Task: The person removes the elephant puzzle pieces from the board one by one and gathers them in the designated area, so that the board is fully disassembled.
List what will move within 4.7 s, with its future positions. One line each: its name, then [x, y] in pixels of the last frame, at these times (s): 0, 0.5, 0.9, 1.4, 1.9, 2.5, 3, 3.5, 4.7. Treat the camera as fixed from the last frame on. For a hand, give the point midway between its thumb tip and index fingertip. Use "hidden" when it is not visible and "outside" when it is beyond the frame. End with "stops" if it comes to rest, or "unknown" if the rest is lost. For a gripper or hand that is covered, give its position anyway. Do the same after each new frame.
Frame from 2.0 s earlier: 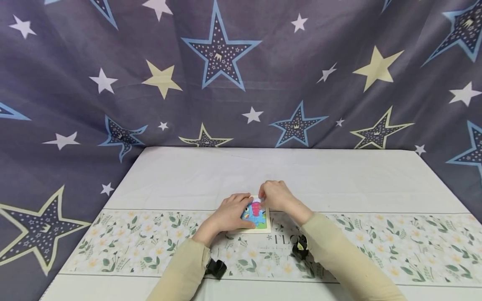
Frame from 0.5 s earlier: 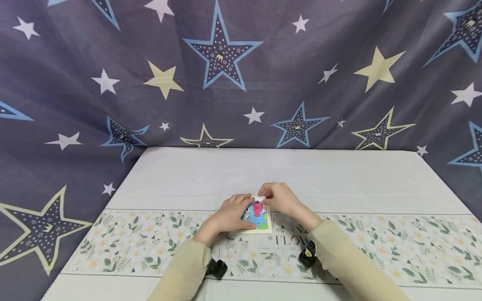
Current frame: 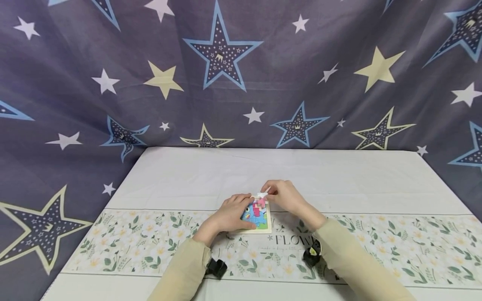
white and pink corner puzzle piece: [261, 199] [272, 199] [280, 199] [288, 199] [292, 199] stops
right hand: [258, 194] [267, 194] [276, 195] [284, 194] [288, 195] stops

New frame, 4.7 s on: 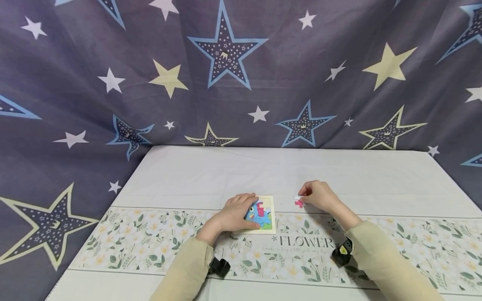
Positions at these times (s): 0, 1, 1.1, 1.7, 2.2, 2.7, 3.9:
right hand: [295, 197] [285, 194] [282, 194] [268, 200] [260, 207] [258, 211] [260, 212]

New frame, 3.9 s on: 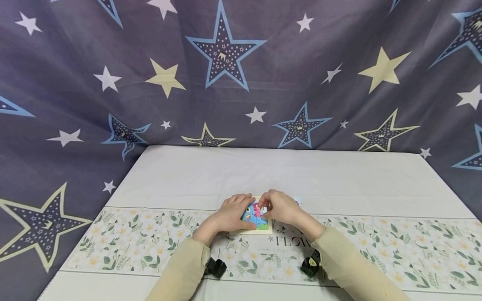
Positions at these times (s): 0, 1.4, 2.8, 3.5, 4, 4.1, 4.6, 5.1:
pink and blue edge puzzle piece: [261, 212] [259, 210] [290, 209] [297, 213] stops
right hand: [256, 213] [256, 210] [287, 207] [293, 210] stops

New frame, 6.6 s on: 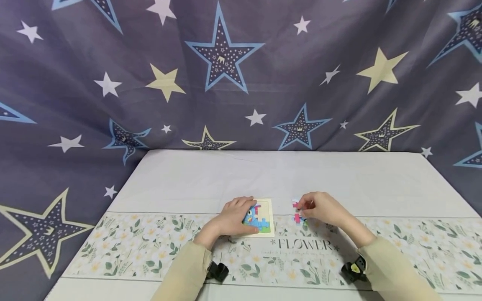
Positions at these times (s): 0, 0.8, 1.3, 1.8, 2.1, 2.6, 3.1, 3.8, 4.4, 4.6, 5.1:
blue and green corner puzzle piece: [264, 227] [264, 227] [264, 227] [264, 227] [262, 226] [263, 226] [263, 225] [264, 225] [273, 221] [279, 220] [290, 224]
right hand: [294, 210] [270, 214] [259, 221] [257, 224] [257, 224] [258, 224] [258, 223] [259, 220] [269, 213] [274, 212] [286, 216]

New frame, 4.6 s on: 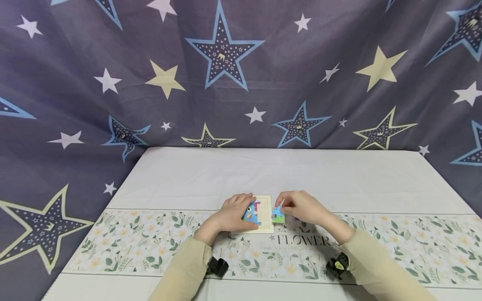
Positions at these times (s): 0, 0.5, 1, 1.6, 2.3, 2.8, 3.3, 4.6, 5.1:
blue and green corner puzzle piece: [279, 217] [290, 220] [300, 224] [304, 232] stops
right hand: [274, 209] [285, 213] [294, 215] [297, 223] [297, 225] [296, 226] [297, 227] [264, 206] [251, 201]

